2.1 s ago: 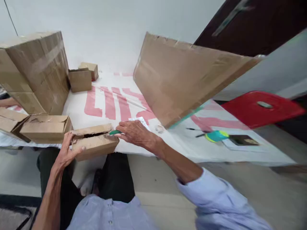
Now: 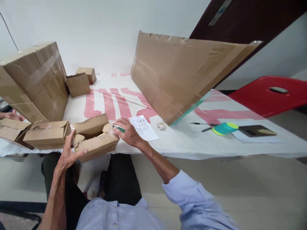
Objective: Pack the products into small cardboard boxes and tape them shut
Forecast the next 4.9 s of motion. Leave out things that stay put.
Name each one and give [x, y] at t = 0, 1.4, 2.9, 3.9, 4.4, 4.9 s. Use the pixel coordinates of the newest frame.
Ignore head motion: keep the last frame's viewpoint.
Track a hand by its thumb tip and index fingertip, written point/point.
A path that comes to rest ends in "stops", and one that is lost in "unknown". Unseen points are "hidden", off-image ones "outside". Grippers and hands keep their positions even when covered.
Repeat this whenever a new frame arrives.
small cardboard box: [94, 138] [94, 144] [103, 143] [103, 143] [103, 143] [104, 135]
green utility knife: [119, 128] [129, 135] stops
yellow snack box: hidden [96, 148] [100, 123] [87, 106] [86, 107] [65, 90]
left hand: [87, 148]/[75, 129] [84, 157]/[79, 137] [93, 127]/[85, 109] [86, 118]/[81, 117] [87, 119]/[83, 116] [69, 104]/[64, 102]
right hand: [114, 128]/[111, 126] [100, 146]/[102, 145] [102, 115]/[96, 111] [90, 102]/[90, 103] [90, 104]/[89, 102] [113, 122]/[114, 116]

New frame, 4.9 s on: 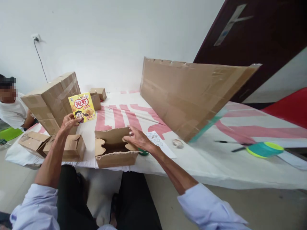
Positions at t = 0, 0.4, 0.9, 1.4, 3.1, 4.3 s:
small cardboard box: [116, 148] [118, 149] [119, 148] [111, 131] [97, 108] [88, 113]
small cardboard box: [70, 148] [70, 148] [70, 148] [70, 148] [70, 148] [99, 154]
yellow snack box: [82, 107] [89, 118] [90, 118] [91, 108] [106, 103] hidden
left hand: [85, 119]/[80, 117] [89, 124]/[84, 124] [90, 123]/[85, 121] [89, 113]/[86, 110] [104, 111]/[102, 110] [83, 163]/[79, 139]
right hand: [125, 137]/[125, 131] [131, 139]/[133, 143] [131, 139]/[134, 145] [125, 127]/[128, 133] [118, 148]/[116, 150] [115, 152]/[114, 146]

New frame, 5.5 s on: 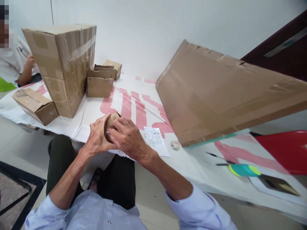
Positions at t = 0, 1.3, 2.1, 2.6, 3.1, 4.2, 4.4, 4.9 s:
small cardboard box: [112, 125] [116, 128] [118, 128] [119, 127] [120, 128] stops
left hand: [118, 144]/[110, 114] [120, 148]/[115, 115] [119, 146]/[117, 117] [121, 145]/[118, 116] [122, 147]/[120, 116] [122, 148]/[121, 118] stops
right hand: [109, 132]/[108, 135] [117, 129]/[113, 129] [120, 129]/[115, 130] [121, 132]/[118, 135] [122, 130]/[118, 132] [120, 129]/[119, 134] [121, 128]/[117, 131] [124, 131]/[116, 131]

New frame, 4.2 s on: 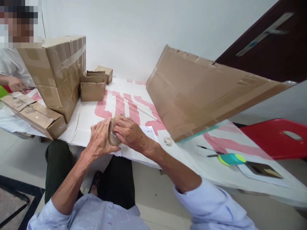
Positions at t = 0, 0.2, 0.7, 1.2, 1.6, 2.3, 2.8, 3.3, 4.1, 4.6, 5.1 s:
small cardboard box: [114, 130] [114, 130] [114, 131] [114, 131] [117, 129] [95, 130] [96, 128] [97, 131] [99, 135] stops
green utility knife: hidden hidden hidden hidden [137, 133] [137, 133] [137, 133] [137, 133] [130, 134] [139, 141] [128, 135]
left hand: [117, 148]/[114, 119] [118, 148]/[114, 119] [117, 148]/[114, 119] [116, 148]/[113, 119] [112, 147]/[109, 119] [88, 143]/[82, 120] [89, 141]/[85, 118] unknown
right hand: [113, 130]/[113, 134] [114, 129]/[110, 132] [117, 132]/[110, 132] [114, 131]/[110, 135] [144, 113]/[144, 118] [157, 138]/[156, 139] [154, 137]/[152, 137] [154, 136]/[151, 135] [130, 134]/[128, 134] [118, 139]/[116, 138] [129, 139]/[129, 138]

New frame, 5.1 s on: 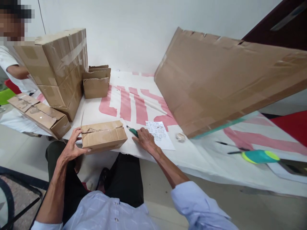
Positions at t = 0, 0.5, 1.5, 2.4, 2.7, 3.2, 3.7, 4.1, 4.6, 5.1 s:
small cardboard box: [104, 135] [105, 137] [106, 135] [100, 131] [100, 131] [101, 135] [99, 133] [99, 126] stops
green utility knife: [134, 132] [133, 124] [120, 126] [148, 133] [148, 133] [148, 133] [130, 127] [131, 129] [138, 145] [119, 186]
left hand: [91, 149]/[87, 132] [92, 151]/[87, 133] [93, 150]/[89, 132] [89, 148]/[82, 123] [89, 148]/[82, 123] [89, 147]/[82, 122] [87, 146]/[79, 121] [89, 139]/[78, 118] [86, 147]/[83, 146] [110, 153]/[105, 153]
right hand: [135, 136]/[136, 135] [134, 125]/[131, 126] [122, 126]/[128, 127] [113, 128]/[109, 127] [110, 129]/[106, 130] [112, 152]/[114, 154] [123, 129]/[123, 128] [132, 131]/[131, 129] [137, 139]/[130, 144] [121, 168]/[113, 168]

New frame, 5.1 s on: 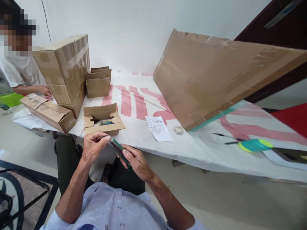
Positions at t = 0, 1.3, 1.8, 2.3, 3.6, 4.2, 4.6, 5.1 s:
small cardboard box: [102, 121] [103, 123] [104, 124] [105, 124] [106, 122] [106, 122] [106, 122] [107, 126]
green utility knife: [120, 151] hidden hidden hidden [139, 124] [139, 124] [139, 124] hidden
blue snack packet: [104, 122] [104, 122] [104, 122] [102, 119] [104, 99] [113, 52] [107, 76] [100, 84]
left hand: [112, 136]/[108, 139] [98, 135]/[89, 116] [99, 135]/[89, 115] [99, 134]/[90, 113] [95, 99]/[92, 103] [95, 65]/[87, 62] [98, 79]/[92, 80] [96, 87]/[90, 88]
right hand: [122, 149]/[115, 153] [107, 125]/[104, 121] [107, 125]/[104, 123] [109, 112]/[108, 115] [113, 98]/[115, 100] [130, 59]/[129, 53] [118, 84]/[119, 80] [117, 112]/[115, 114]

